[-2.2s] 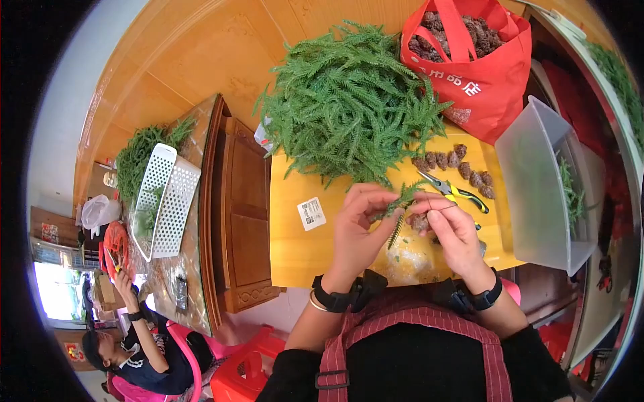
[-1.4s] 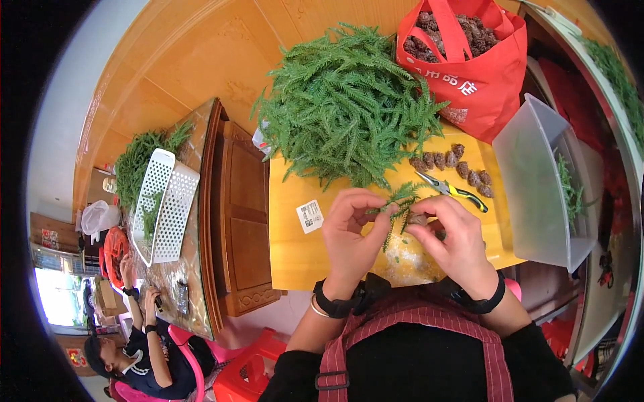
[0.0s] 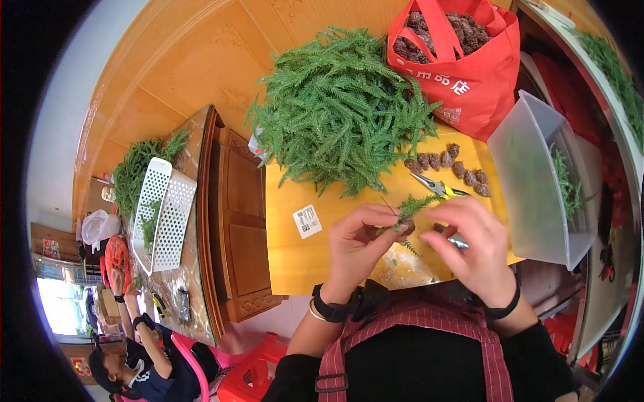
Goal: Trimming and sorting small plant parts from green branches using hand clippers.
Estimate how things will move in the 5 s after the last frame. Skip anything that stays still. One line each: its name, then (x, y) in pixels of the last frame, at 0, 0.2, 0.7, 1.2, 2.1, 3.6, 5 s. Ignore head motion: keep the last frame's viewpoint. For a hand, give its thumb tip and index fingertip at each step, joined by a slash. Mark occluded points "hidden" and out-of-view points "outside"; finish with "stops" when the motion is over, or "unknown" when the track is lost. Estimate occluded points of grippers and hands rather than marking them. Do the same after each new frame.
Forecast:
green sprig with small pine cone: (404, 219) (415, 228) (416, 237) (413, 237) (407, 249) (387, 230) (374, 225)
yellow and black pliers: (444, 190) (444, 190) (444, 190) (444, 190) (444, 190) (450, 196) (452, 235)
left hand: (398, 232)/(392, 217) (405, 240)/(405, 232) (409, 248)/(412, 241) (409, 242)/(405, 236) (410, 262)/(425, 238) (384, 225)/(383, 209) (390, 223)/(385, 210)
right hand: (427, 246)/(428, 219) (426, 239)/(421, 206) (422, 240)/(425, 227) (419, 233)/(425, 225) (426, 255)/(428, 248) (462, 214)/(465, 202) (463, 257)/(479, 251)

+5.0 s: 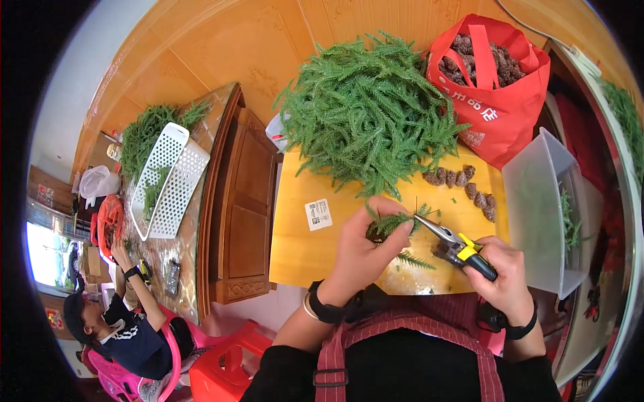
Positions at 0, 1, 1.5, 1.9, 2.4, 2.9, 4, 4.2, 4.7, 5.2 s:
green sprig with small pine cone: (391, 226) (398, 230) (398, 236) (391, 225) (393, 239) (392, 227) (392, 251) (390, 244) (387, 226) (391, 246)
left hand: (407, 227)/(404, 214) (403, 227)/(399, 214) (410, 238)/(410, 224) (410, 228)/(407, 219) (407, 242)/(410, 233) (405, 226)/(406, 216) (403, 250)/(407, 251) (404, 247)/(407, 244) (406, 229)/(407, 212) (403, 240)/(407, 225)
right hand: (467, 270)/(481, 266) (468, 275)/(477, 274) (468, 280)/(482, 270) (472, 275)/(486, 268) (465, 285)/(477, 270) (469, 274)/(484, 272) stops

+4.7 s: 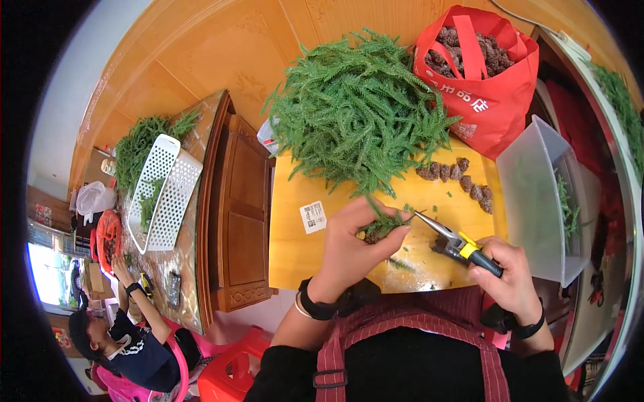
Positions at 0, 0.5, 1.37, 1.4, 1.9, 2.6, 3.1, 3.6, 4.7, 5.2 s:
green sprig with small pine cone: (382, 226) (387, 246) (385, 228) (384, 228) (387, 232) (385, 231) (388, 232) (384, 224) stops
left hand: (401, 228)/(401, 211) (399, 240)/(402, 224) (398, 222)/(402, 215) (397, 223)/(402, 216) (401, 225)/(408, 220) (399, 227)/(400, 222) (404, 231)/(406, 222) (399, 224)/(401, 214) (394, 222)/(397, 213) (406, 225)/(400, 220)
right hand: (470, 273)/(482, 272) (466, 272)/(474, 256) (467, 268)/(474, 256) (467, 267)/(474, 254) (464, 269)/(477, 256) (466, 269)/(473, 253) (465, 268)/(471, 259) (466, 267)/(473, 259) (466, 265)/(473, 261) (461, 267)/(461, 250)

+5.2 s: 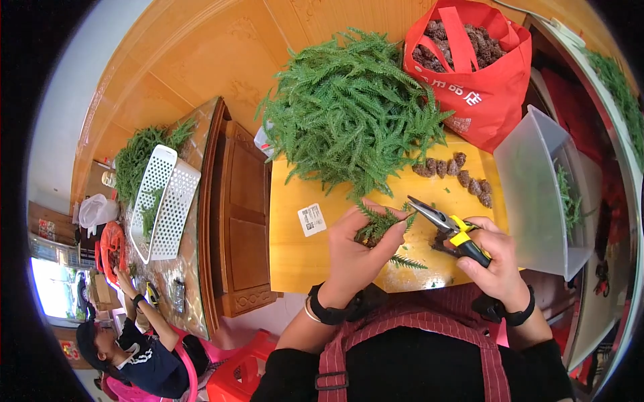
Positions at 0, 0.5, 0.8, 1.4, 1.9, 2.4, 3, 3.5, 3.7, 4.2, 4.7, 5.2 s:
green sprig with small pine cone: (380, 226) (391, 229) (396, 229) (400, 232) (390, 224) (389, 224) (387, 228) (386, 229) (386, 229) (389, 235) (383, 252) (386, 255)
yellow and black pliers: (456, 231) (446, 224) (449, 226) (454, 225) (468, 234) (463, 241) (460, 244) (463, 244) (466, 245) (464, 256) (454, 280) (454, 286)
left hand: (401, 225)/(395, 219) (408, 228)/(405, 220) (412, 229)/(409, 221) (414, 231)/(410, 226) (401, 225)/(400, 214) (402, 228)/(405, 213) (405, 235)/(407, 221) (406, 237)/(408, 222) (407, 238)/(409, 223) (402, 241)/(408, 231) (401, 262)/(400, 254) (404, 260)/(404, 258)
right hand: (460, 264)/(460, 247) (454, 254)/(447, 251) (460, 252)/(448, 252) (457, 247)/(466, 257) (474, 260)/(470, 256) (466, 266)/(472, 259) (463, 271)/(473, 263) (464, 272)/(474, 258) (465, 272)/(477, 260) (469, 285)/(487, 274) (472, 298)/(466, 299) (481, 280)/(489, 304)

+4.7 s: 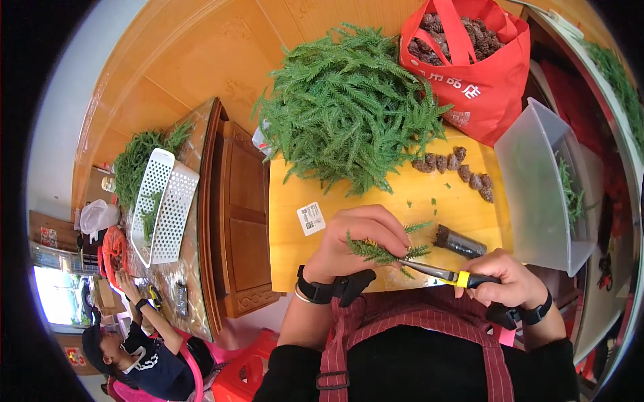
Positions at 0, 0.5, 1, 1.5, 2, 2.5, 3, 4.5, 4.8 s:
green sprig with small pine cone: (382, 251) (386, 254) (385, 258) (374, 248) (379, 236) (363, 216) (373, 236) (385, 233) (386, 232)
yellow and black pliers: (456, 277) (456, 284) (456, 287) (451, 279) (450, 267) (452, 236) stops
left hand: (401, 261)/(400, 253) (405, 259)/(404, 257) (410, 270)/(408, 264) (397, 259)/(393, 248) (403, 244)/(397, 231) (389, 220)/(379, 205) (401, 242)/(395, 229) (406, 232)/(402, 225) (411, 236)/(406, 223)
right hand: (474, 296)/(468, 296) (483, 278)/(492, 302) (487, 272)/(501, 305) (475, 296)/(453, 313) (482, 291)/(451, 302) (458, 277)/(459, 253) (459, 277)/(467, 254) (462, 263)/(479, 251) (459, 273)/(468, 254)

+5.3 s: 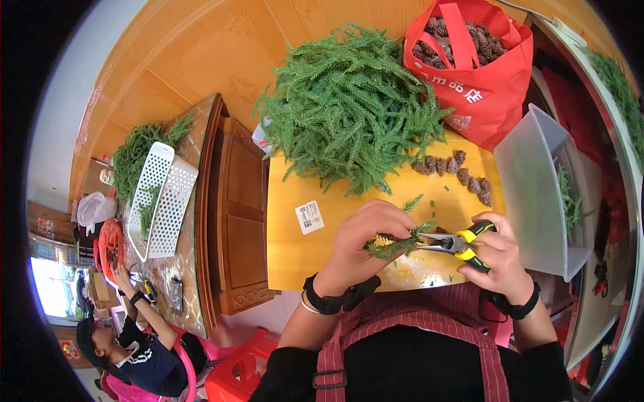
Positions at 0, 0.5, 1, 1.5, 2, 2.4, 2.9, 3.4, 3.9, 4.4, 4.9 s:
green sprig with small pine cone: (394, 244) (398, 246) (398, 244) (392, 230) (392, 226) (391, 225) (392, 225) (395, 235) (405, 240) (397, 245) (390, 222)
left hand: (413, 247)/(406, 236) (414, 249)/(407, 240) (417, 251)/(407, 239) (413, 239)/(407, 223) (412, 235)/(405, 221) (411, 231)/(401, 220) (414, 233)/(403, 221) (408, 237)/(401, 232) (406, 242)/(407, 244) (402, 247)/(405, 243) (404, 229)/(399, 214)
right hand: (461, 270)/(471, 253) (461, 269)/(475, 251) (463, 265)/(475, 252) (456, 271)/(471, 251) (454, 280)/(457, 258) (450, 276)/(459, 259) (447, 282)/(453, 258) (454, 278)/(466, 254) (457, 274)/(472, 252) (460, 271)/(476, 252) (459, 277)/(466, 253)

